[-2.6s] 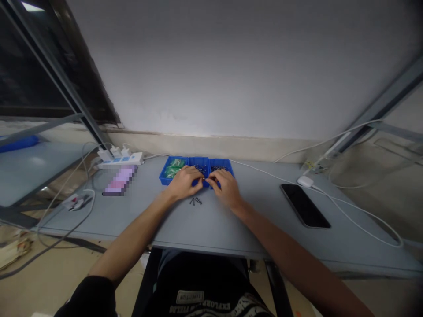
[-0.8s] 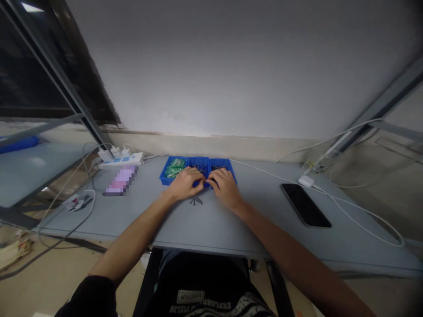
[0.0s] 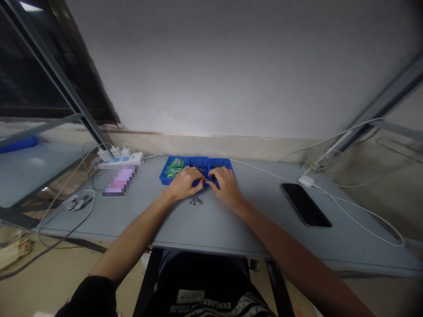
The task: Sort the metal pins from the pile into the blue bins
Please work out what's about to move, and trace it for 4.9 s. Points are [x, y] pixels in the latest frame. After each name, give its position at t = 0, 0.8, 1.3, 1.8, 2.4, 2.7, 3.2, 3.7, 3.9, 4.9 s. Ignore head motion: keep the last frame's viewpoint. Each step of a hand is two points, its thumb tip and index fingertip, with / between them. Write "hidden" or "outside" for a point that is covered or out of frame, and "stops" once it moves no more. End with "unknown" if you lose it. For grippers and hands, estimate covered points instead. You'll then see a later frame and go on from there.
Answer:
left hand: [203, 181]/[203, 184] [203, 181]/[203, 183] [203, 181]/[203, 184] [203, 181]/[203, 184] [203, 182]/[203, 185] [203, 182]/[203, 186] [203, 182]/[202, 186] [203, 182]/[203, 185] [199, 172]/[201, 173] [199, 170]/[204, 165]
right hand: [206, 179]/[206, 178] [205, 179]/[206, 181] [205, 179]/[206, 182] [204, 181]/[205, 181] [204, 181]/[205, 182] [205, 180]/[205, 181] [204, 181]/[205, 182] [205, 180]/[206, 183] [205, 179]/[205, 182] [200, 199]/[192, 198]

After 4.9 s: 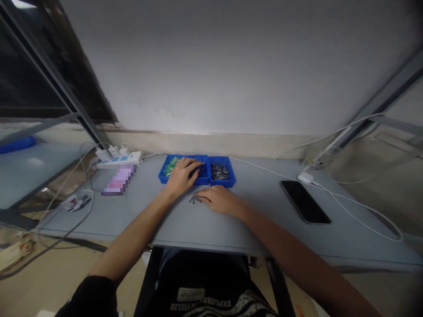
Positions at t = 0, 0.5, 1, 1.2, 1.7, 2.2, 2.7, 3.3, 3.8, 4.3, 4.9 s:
small dark metal pin: [199, 198] [200, 195] [201, 183] [206, 175] stops
left hand: [199, 169]/[204, 163] [200, 170]/[205, 166] [202, 171]/[206, 170] [204, 175]/[209, 174] [202, 175]/[206, 176] [203, 177]/[204, 179] stops
right hand: [200, 198]/[192, 197] [201, 196]/[197, 196] [203, 184]/[199, 185] [209, 176]/[204, 178] [210, 174]/[205, 176] [207, 176]/[206, 176] [207, 175]/[206, 176] [205, 176]/[205, 175] stops

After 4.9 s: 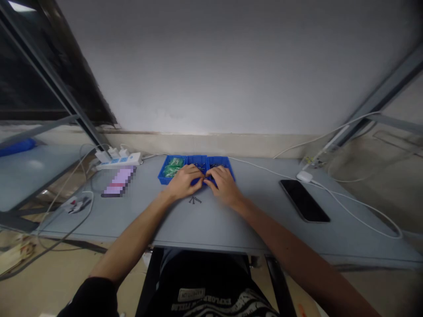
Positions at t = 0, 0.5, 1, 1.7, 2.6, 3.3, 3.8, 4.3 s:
small dark metal pin: [205, 178] [205, 178] [205, 178] [205, 178] [194, 163] hidden hidden hidden
small dark metal pin: [198, 200] [198, 200] [198, 200] [198, 200] [198, 200] [200, 199] [207, 176] [205, 176]
left hand: [203, 180]/[204, 182] [203, 180]/[204, 182] [203, 180]/[203, 183] [203, 180]/[204, 183] [194, 163]/[193, 161] [200, 170]/[204, 168] [203, 175]/[207, 176] [203, 177]/[203, 181]
right hand: [204, 179]/[205, 179] [204, 177]/[206, 181] [205, 178]/[206, 181] [205, 178]/[204, 180] [206, 178]/[202, 178] [201, 199]/[201, 201] [209, 176]/[207, 178] [211, 175]/[206, 176]

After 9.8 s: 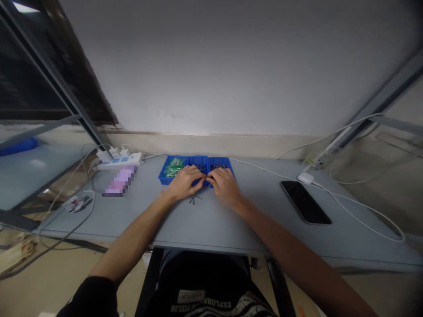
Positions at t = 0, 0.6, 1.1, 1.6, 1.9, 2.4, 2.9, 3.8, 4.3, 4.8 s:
small dark metal pin: [206, 177] [206, 176] [201, 165] hidden hidden hidden hidden hidden hidden hidden
small dark metal pin: [199, 197] [199, 197] [199, 197] [199, 198] [199, 193] [200, 184] [206, 179] stops
left hand: [204, 180]/[206, 182] [205, 179]/[206, 181] [199, 167]/[201, 164] [199, 170]/[205, 163] [200, 172]/[207, 168] [201, 174]/[207, 172] [206, 181]/[209, 181] [205, 178]/[204, 182] stops
right hand: [206, 177]/[207, 181] [206, 178]/[206, 179] [206, 180]/[206, 183] [201, 197]/[198, 199] [200, 196]/[199, 198] [204, 184]/[197, 184] [206, 178]/[206, 183] stops

